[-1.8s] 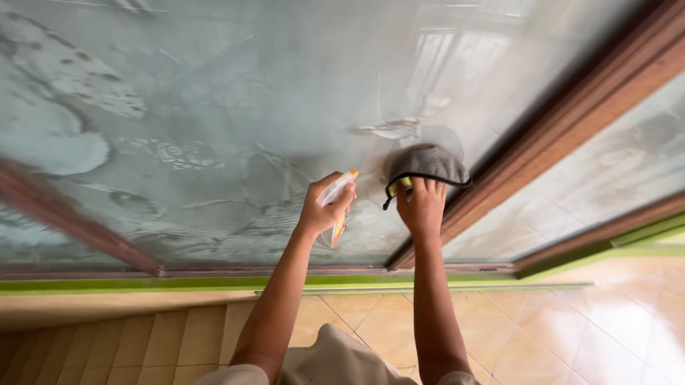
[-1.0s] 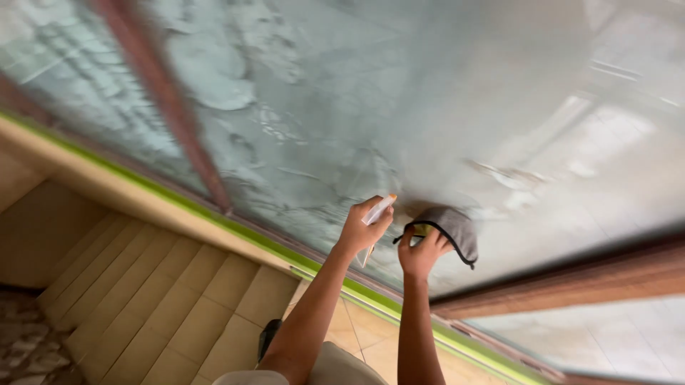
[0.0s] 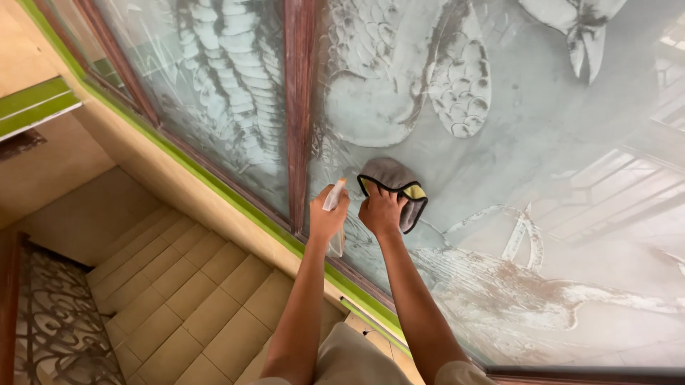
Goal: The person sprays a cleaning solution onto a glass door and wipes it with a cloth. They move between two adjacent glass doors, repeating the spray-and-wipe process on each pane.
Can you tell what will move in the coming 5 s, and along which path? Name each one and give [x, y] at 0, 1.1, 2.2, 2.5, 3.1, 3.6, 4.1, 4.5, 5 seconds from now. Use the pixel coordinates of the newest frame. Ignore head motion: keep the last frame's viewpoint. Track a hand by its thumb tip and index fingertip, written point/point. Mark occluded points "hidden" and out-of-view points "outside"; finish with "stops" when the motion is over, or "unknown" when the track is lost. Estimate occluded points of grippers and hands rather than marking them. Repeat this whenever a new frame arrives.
clear spray bottle with orange nozzle: [335, 212] [575, 290] [487, 270] [405, 237] [359, 223] [420, 238] [621, 312] [658, 347] [505, 269]
gray and yellow cloth: [394, 188] [609, 323] [550, 258] [472, 213] [411, 202] [480, 261] [655, 345] [638, 377] [605, 312]
left hand: [346, 195]/[345, 201] [606, 288]/[601, 291] [509, 259]/[507, 269] [422, 223]/[421, 228] [380, 214]/[382, 215] [442, 230]/[438, 234] [655, 320]/[634, 310] outside/[681, 355] [526, 261]/[526, 267]
right hand: [369, 202]/[368, 181] [577, 332]/[589, 317] [496, 265]/[516, 240] [433, 225]/[439, 193] [390, 216]/[381, 201] [456, 273]/[454, 264] [611, 341]/[666, 336] [597, 367]/[655, 367] [567, 303]/[616, 298]

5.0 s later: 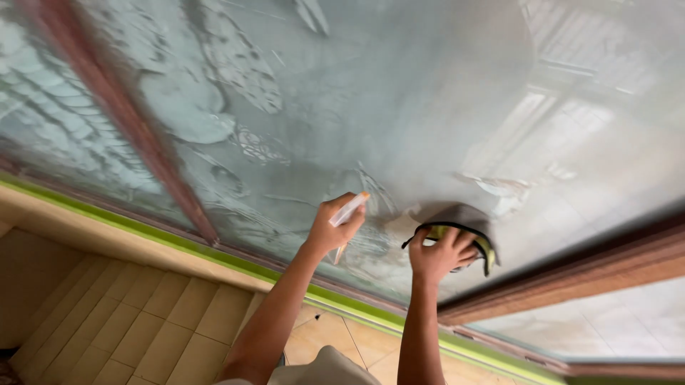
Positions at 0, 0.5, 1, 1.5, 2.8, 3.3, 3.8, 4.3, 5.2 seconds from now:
clear spray bottle with orange nozzle: [345, 222] [244, 206] [185, 195] [158, 204] [455, 252] [421, 270] [271, 238] [177, 216] [279, 197]
gray and yellow cloth: [455, 232] [369, 189] [245, 158] [189, 146] [536, 253] [469, 271] [348, 216] [238, 185] [346, 194]
left hand: [361, 210]/[361, 215] [261, 190]/[260, 195] [190, 176]/[190, 183] [157, 182]/[159, 188] [483, 249]/[482, 250] [440, 263]/[442, 265] [287, 223]/[287, 224] [186, 198]/[187, 201] [294, 186]/[297, 186]
right hand: [429, 234]/[458, 218] [322, 180]/[339, 166] [207, 164]/[214, 168] [167, 165]/[165, 156] [500, 256]/[516, 238] [439, 272]/[453, 259] [312, 225]/[310, 209] [215, 200]/[209, 193] [325, 200]/[319, 210]

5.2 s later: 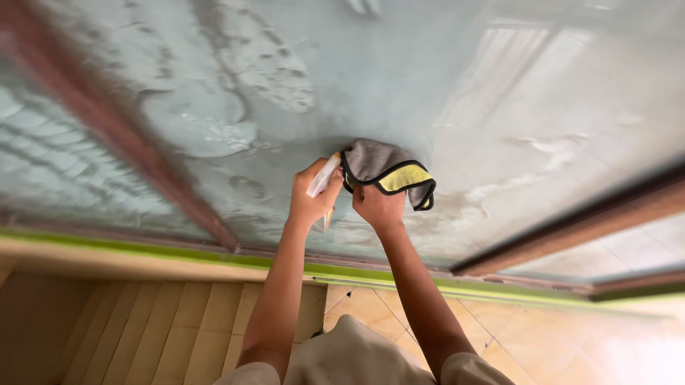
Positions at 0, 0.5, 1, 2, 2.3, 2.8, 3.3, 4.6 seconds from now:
clear spray bottle with orange nozzle: [324, 189] [474, 205] [529, 214] [492, 212] [434, 210] [341, 216] [259, 219] [215, 213]
gray and yellow cloth: [387, 171] [548, 194] [567, 215] [527, 211] [482, 197] [402, 191] [335, 184] [279, 179]
left hand: [337, 174]/[340, 174] [497, 195]/[497, 201] [554, 209]/[547, 211] [512, 205]/[512, 209] [450, 196]/[453, 200] [350, 200]/[353, 203] [269, 200]/[270, 204] [216, 188]/[219, 190]
right hand: [366, 181]/[363, 193] [514, 201]/[559, 180] [532, 217]/[570, 198] [498, 217]/[531, 195] [449, 204]/[466, 183] [375, 210]/[375, 187] [308, 208]/[287, 189] [270, 195]/[249, 178]

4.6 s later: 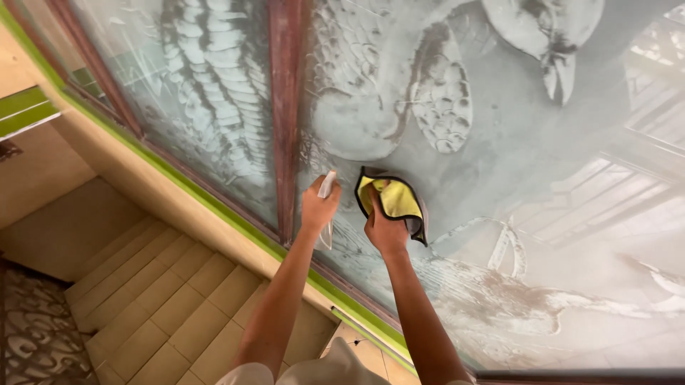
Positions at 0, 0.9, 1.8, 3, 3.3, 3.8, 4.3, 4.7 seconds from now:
clear spray bottle with orange nozzle: [325, 203] [498, 272] [442, 257] [334, 221] [408, 237] [566, 324] [646, 370] [580, 331]
gray and yellow cloth: [392, 201] [582, 307] [530, 281] [390, 206] [477, 257] [606, 354] outside [623, 361]
left hand: [338, 184]/[337, 187] [513, 280]/[523, 265] [458, 250]/[457, 254] [343, 208]/[343, 210] [425, 231]/[427, 233] [599, 328]/[588, 326] [679, 375]/[661, 372] [603, 333]/[596, 334]
right hand: [377, 211]/[369, 189] [533, 296]/[573, 282] [484, 262]/[518, 247] [370, 210]/[375, 227] [456, 263]/[453, 255] [570, 355]/[608, 335] [582, 364]/[648, 363] [576, 350]/[605, 328]

